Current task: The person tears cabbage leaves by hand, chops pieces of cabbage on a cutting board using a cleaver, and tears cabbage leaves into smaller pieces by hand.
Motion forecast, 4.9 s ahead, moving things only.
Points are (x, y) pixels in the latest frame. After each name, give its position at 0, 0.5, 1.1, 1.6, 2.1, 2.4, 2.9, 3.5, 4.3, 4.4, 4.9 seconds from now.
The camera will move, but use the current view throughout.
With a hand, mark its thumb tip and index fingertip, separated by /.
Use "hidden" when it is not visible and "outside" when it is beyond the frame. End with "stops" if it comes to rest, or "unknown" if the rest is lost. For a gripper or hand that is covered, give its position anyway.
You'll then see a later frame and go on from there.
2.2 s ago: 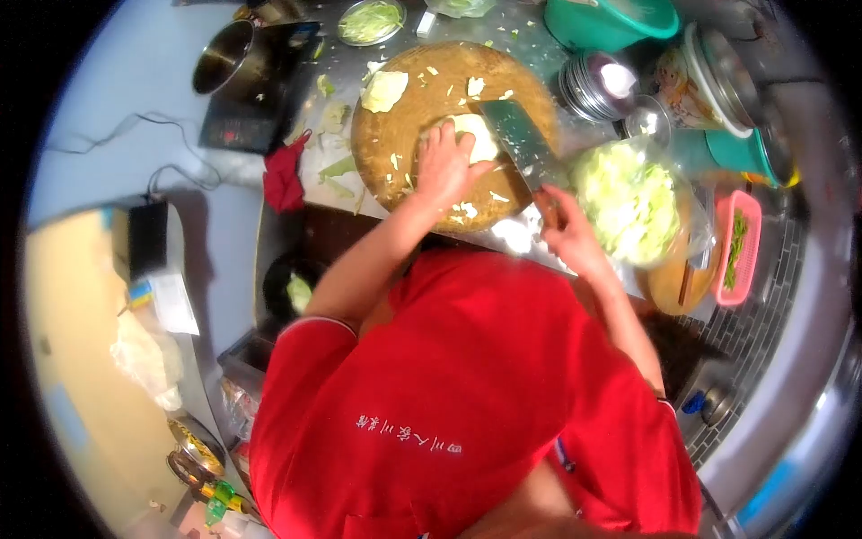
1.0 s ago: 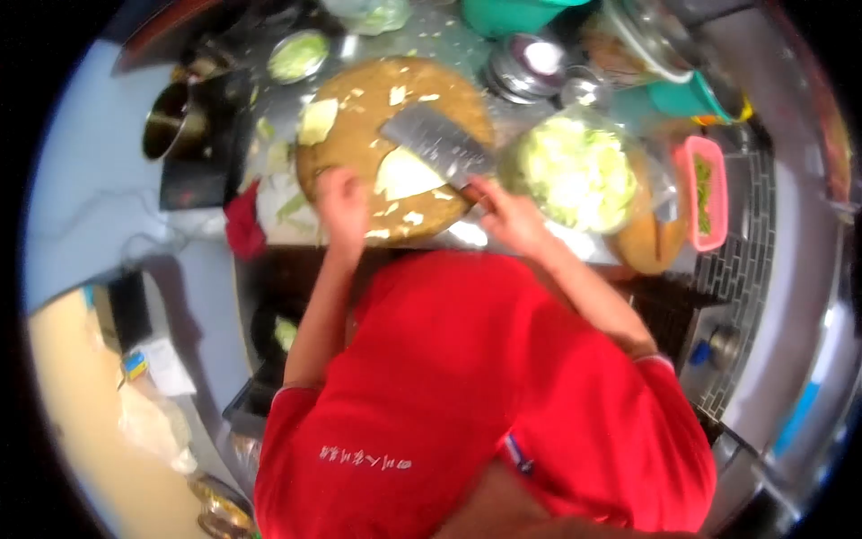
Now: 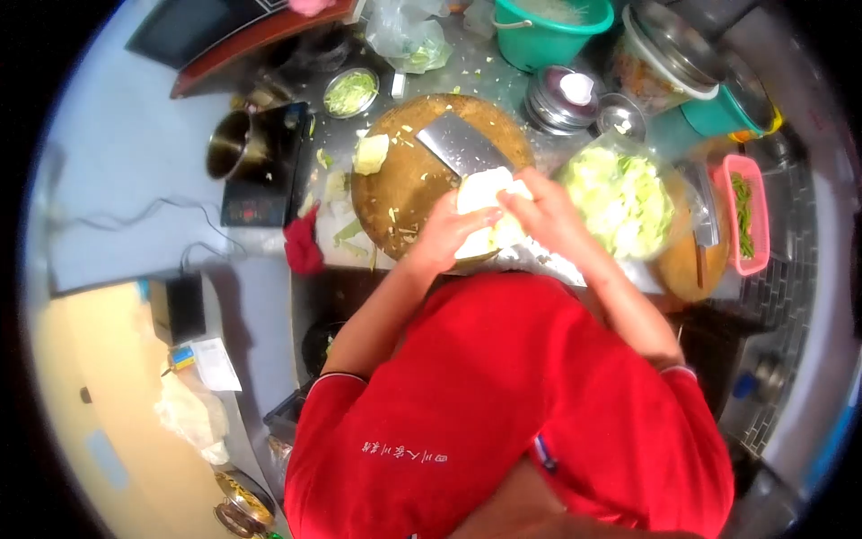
large pale cabbage piece: (488, 209) (588, 181) (621, 240) (636, 203) (655, 204) (661, 210) hidden hidden hidden hidden hidden
small pale cabbage piece: (370, 154) (370, 154) (370, 154) (370, 154) (370, 154) (370, 154) (370, 154) (370, 154) (406, 159) (440, 185) (455, 203)
left hand: (496, 214)/(502, 193) (597, 195)/(592, 174) (623, 245)/(622, 234) (637, 209)/(635, 194) (651, 209)/(643, 202) (651, 218)/(649, 202) (596, 182)/(596, 176) (599, 190)/(597, 190) (417, 173)/(396, 155) (447, 196)/(425, 178) (439, 193)/(436, 193)
right hand: (504, 194)/(509, 189) (679, 180)/(682, 178) (632, 215)/(630, 216) (665, 204)/(673, 188) (662, 204)/(658, 200) (669, 192)/(654, 191) (652, 227)/(652, 212) (643, 215)/(643, 203) (564, 226)/(564, 210) (532, 232)/(536, 204) (509, 227)/(505, 190)

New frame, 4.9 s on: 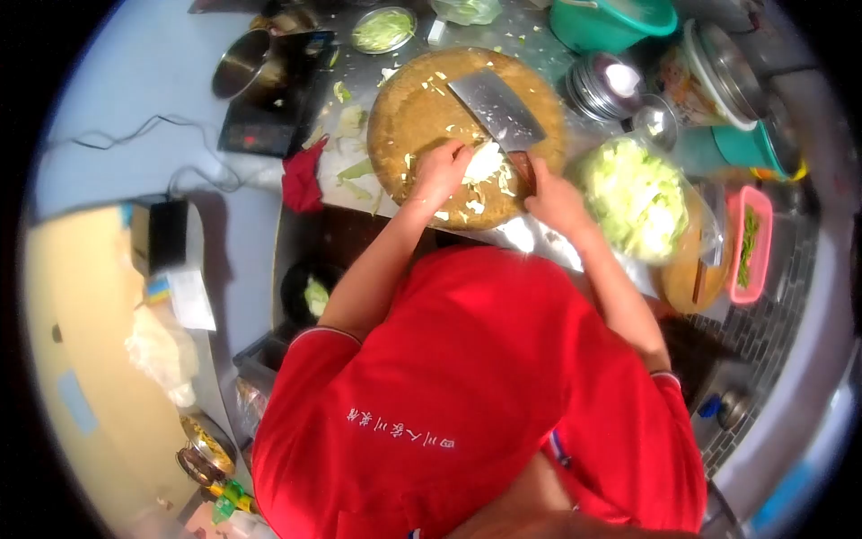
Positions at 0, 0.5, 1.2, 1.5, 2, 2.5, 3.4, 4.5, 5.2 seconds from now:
cleaver with wooden handle: (501, 119) (525, 96) (491, 165) (492, 165) (521, 114) stops
small pale cabbage piece: (482, 162) (474, 156) (458, 177) (458, 177) (471, 145) (515, 154) (671, 200) (692, 215) hidden
left hand: (467, 147)/(461, 147) (458, 155)/(445, 138) (359, 184)/(357, 178) (360, 171)/(357, 166) (463, 159)/(462, 136) (500, 144)/(512, 147) (664, 199)/(660, 182) (690, 175)/(678, 173) (650, 196)/(650, 190)
right hand: (532, 198)/(535, 160) (540, 194)/(559, 148) (522, 225)/(505, 190) (523, 229)/(503, 196) (532, 178)/(535, 145) (516, 159)/(519, 142) (680, 220)/(688, 216) (688, 223)/(693, 213) (689, 231)/(690, 220)

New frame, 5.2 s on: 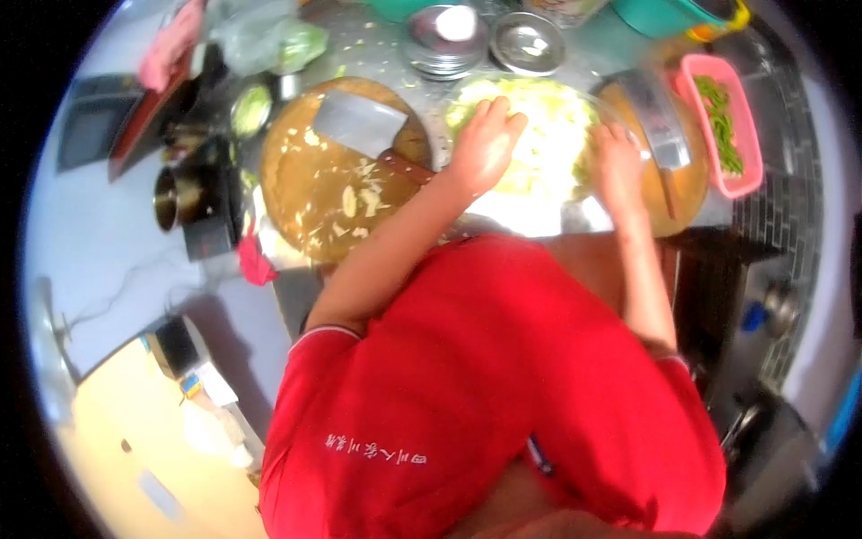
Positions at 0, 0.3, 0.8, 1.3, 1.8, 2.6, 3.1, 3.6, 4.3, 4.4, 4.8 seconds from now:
cleaver with wooden handle: (368, 129) (368, 129) (364, 126) (382, 131) (425, 179) (386, 194) (393, 192) (382, 197) (337, 229) (329, 243) (290, 332)
bunch of cabbage scraps: (357, 199) (357, 199) (357, 199) (357, 199) (357, 199) (357, 199) (357, 199) (327, 212) (308, 207) (293, 227) (271, 335)
left hand: (515, 135)/(513, 129) (501, 171)/(513, 152) (339, 207)/(335, 192) (239, 181)/(234, 170) (313, 154)/(318, 136) (279, 220)/(264, 204) (291, 243)/(286, 231) (280, 219)/(263, 202) (305, 227)/(273, 218) (294, 243)/(261, 238) (267, 341)/(257, 344)
right hand: (601, 147)/(597, 133) (593, 149)/(582, 115) (411, 186)/(389, 158) (401, 202)/(392, 165) (422, 249)/(435, 225) (387, 257)/(391, 245) (395, 259)/(398, 245) (387, 262)/(388, 252) (342, 292)/(344, 278) (335, 302)/(334, 287) (305, 364)/(306, 355)

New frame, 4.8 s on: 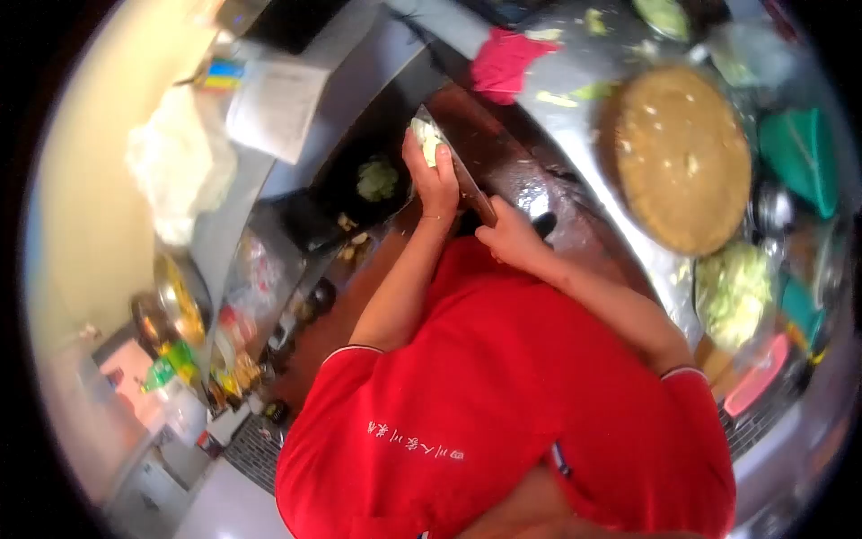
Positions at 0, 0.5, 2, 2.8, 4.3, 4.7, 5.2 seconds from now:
cleaver with wooden handle: (455, 164) (527, 146) (708, 178) (708, 178) (690, 129) (670, 155) (672, 152)
green cabbage wedge: hidden hidden hidden hidden (680, 148) (680, 150) (656, 147)
left hand: (440, 148)/(408, 130) (404, 144)/(405, 143) (566, 89)/(570, 73) (606, 75)/(613, 67) (680, 163)/(677, 114) (680, 167)/(675, 124) (647, 154)/(638, 118)
right hand: (480, 232)/(485, 222) (522, 210)/(535, 204) unknown

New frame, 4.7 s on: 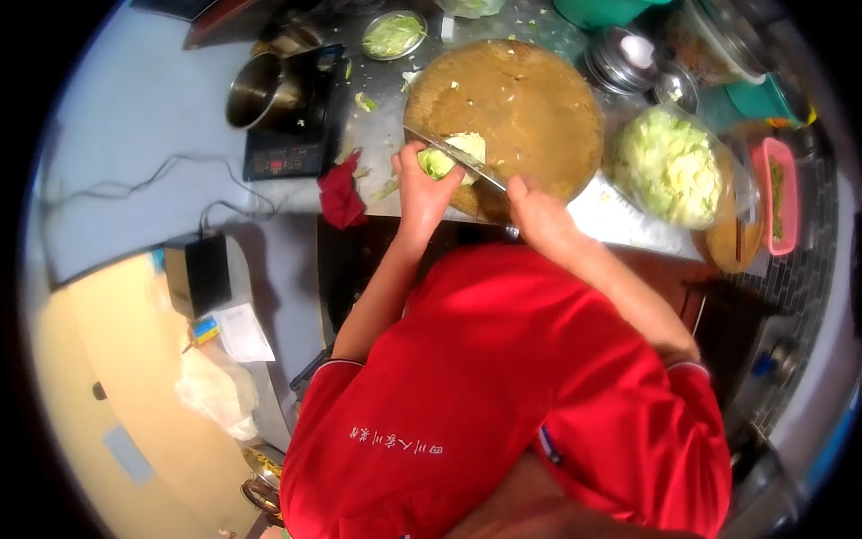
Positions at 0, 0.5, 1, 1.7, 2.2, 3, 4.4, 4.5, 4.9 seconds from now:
cleaver with wooden handle: (461, 158) (474, 145) (572, 100) (563, 97) stops
green cabbage wedge: (446, 158) (439, 172) (474, 183) (501, 166) (503, 163) (482, 172) (482, 160) (487, 158) (516, 149)
triangular cabbage core: hidden (484, 111) (484, 111) (498, 97) (375, 222) hidden hidden hidden hidden
left hand: (459, 168)/(424, 146) (432, 188)/(408, 168) (453, 202)/(440, 166) (498, 119)/(488, 91) (375, 234)/(375, 219) (454, 179)/(444, 162) (489, 177)/(454, 143) (491, 179)/(457, 143) (445, 180)/(445, 147)
right hand: (517, 204)/(518, 192) (518, 185)/(522, 173) (584, 132)/(590, 115) (518, 188)/(540, 150) (521, 178)/(529, 161) (489, 199)/(496, 161) (490, 181)/(495, 155) (497, 174)/(500, 151) (537, 157)/(536, 139)

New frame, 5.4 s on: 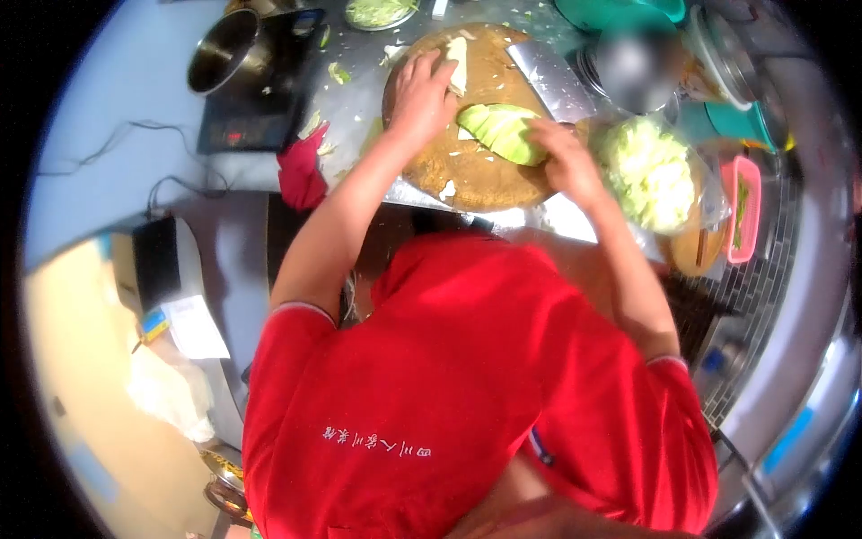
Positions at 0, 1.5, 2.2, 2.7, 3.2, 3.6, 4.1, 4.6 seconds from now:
cleaver with wooden handle: (555, 88) (555, 88) (552, 87) (562, 86) (572, 148) (611, 146) (552, 133) (596, 116)
green cabbage wedge: (505, 132) (523, 134) (510, 127) (510, 127) (508, 130) (518, 147) (506, 152) (514, 151)
white inner cabbage leaves: (455, 65) (488, 79) stops
green outer cabbage leaf: hidden hidden (311, 288) (296, 302) hidden hidden hidden hidden
left hand: (448, 91)/(451, 60) (518, 136)/(509, 129) (300, 296)/(295, 294) (312, 288)/(307, 283) (473, 123)/(484, 101) (509, 174)/(505, 137) (497, 167)/(487, 152) (473, 186)/(467, 172)
right hand: (553, 156)/(534, 134) (536, 151)/(554, 123) (575, 154)/(575, 137) (575, 158)/(578, 133) (573, 223)/(584, 205) (593, 232)/(619, 207) (574, 226)/(570, 177) (578, 216)/(594, 175)

